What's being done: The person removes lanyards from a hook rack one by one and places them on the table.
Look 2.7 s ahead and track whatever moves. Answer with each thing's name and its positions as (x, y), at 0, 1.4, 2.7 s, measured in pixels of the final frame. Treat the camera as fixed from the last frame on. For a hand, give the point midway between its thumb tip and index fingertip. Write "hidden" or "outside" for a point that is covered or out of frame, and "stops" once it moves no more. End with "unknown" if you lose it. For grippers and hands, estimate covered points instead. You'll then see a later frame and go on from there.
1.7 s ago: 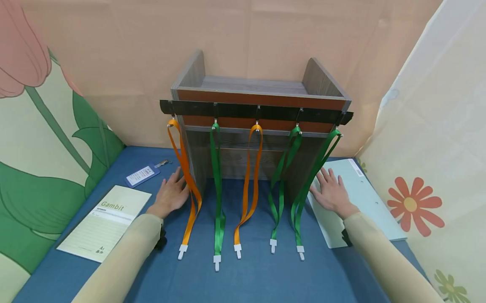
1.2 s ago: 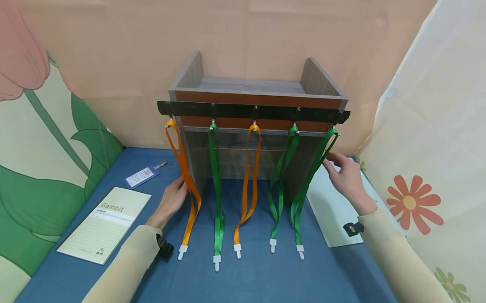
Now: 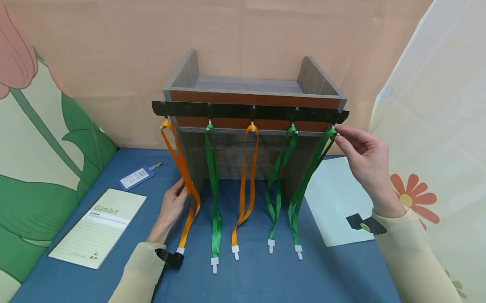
green lanyard with white clip: (303, 185) (330, 178) (362, 135)
right hand: (334, 133) (364, 116) (397, 64)

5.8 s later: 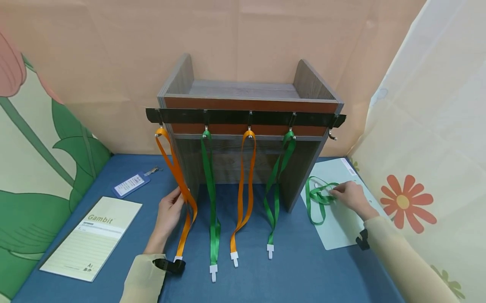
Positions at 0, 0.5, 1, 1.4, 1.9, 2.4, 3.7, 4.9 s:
green lanyard with white clip: (273, 183) (273, 183) (273, 183) (273, 183) (274, 185) (296, 183) (371, 157) (374, 188)
right hand: (328, 191) (327, 171) (300, 154) (291, 140) (292, 140) (318, 121) (425, 79) (418, 132)

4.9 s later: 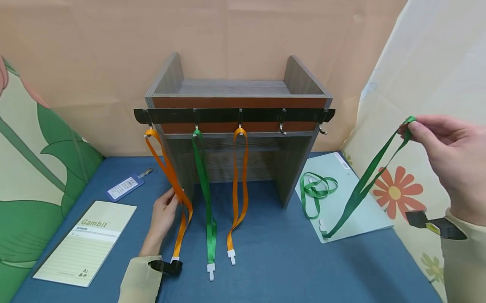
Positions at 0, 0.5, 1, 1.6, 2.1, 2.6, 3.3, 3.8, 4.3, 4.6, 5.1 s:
green lanyard with white clip: (364, 181) (355, 213) (343, 221) (339, 228) (336, 231) stops
right hand: (405, 124) (368, 160) (347, 179) (332, 212) (333, 229) (331, 225) (283, 187) (252, 153) (241, 138) (240, 139) (255, 133)

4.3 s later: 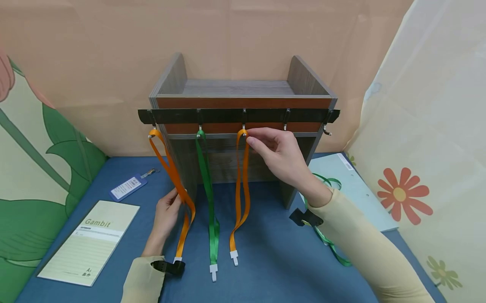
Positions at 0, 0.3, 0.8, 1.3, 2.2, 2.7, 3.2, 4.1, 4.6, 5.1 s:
orange lanyard with white clip: (243, 191) (245, 191) (252, 189) (277, 179) (320, 157) (331, 175) (322, 202) (303, 222) (300, 226) (297, 232)
right hand: (244, 139) (243, 139) (259, 134) (295, 115) (343, 102) (357, 124) (332, 154) (309, 180) (309, 205) (301, 230)

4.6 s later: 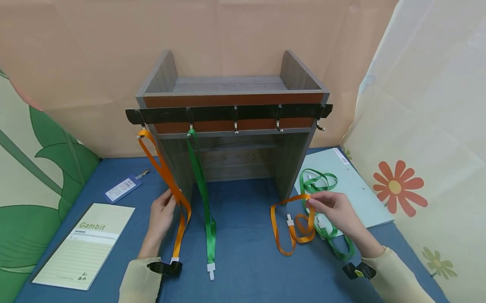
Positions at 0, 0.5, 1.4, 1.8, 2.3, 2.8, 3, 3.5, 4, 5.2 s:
orange lanyard with white clip: (295, 224) (292, 230) (289, 235) (278, 234) stops
green lanyard with white clip: (206, 197) (206, 197) (206, 197) (206, 197) (206, 197) (206, 197) (206, 197) (206, 198) (214, 197) (260, 158)
right hand: (305, 202) (297, 226) (293, 233) (273, 212) (225, 175) (194, 145) (190, 139) (189, 142) (208, 136) (256, 112)

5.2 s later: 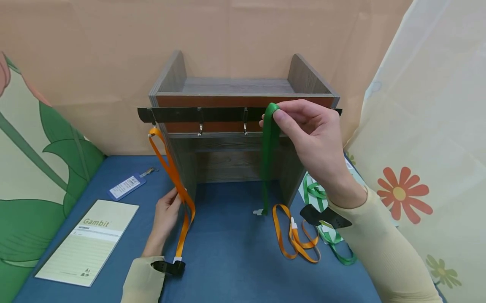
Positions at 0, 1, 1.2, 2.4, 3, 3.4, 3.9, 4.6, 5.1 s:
green lanyard with white clip: (267, 160) (274, 205) (265, 215) (257, 234) (257, 243) stops
right hand: (269, 114) (278, 158) (270, 167) (255, 193) (253, 225) (254, 239) (258, 245) (235, 215) (204, 177)

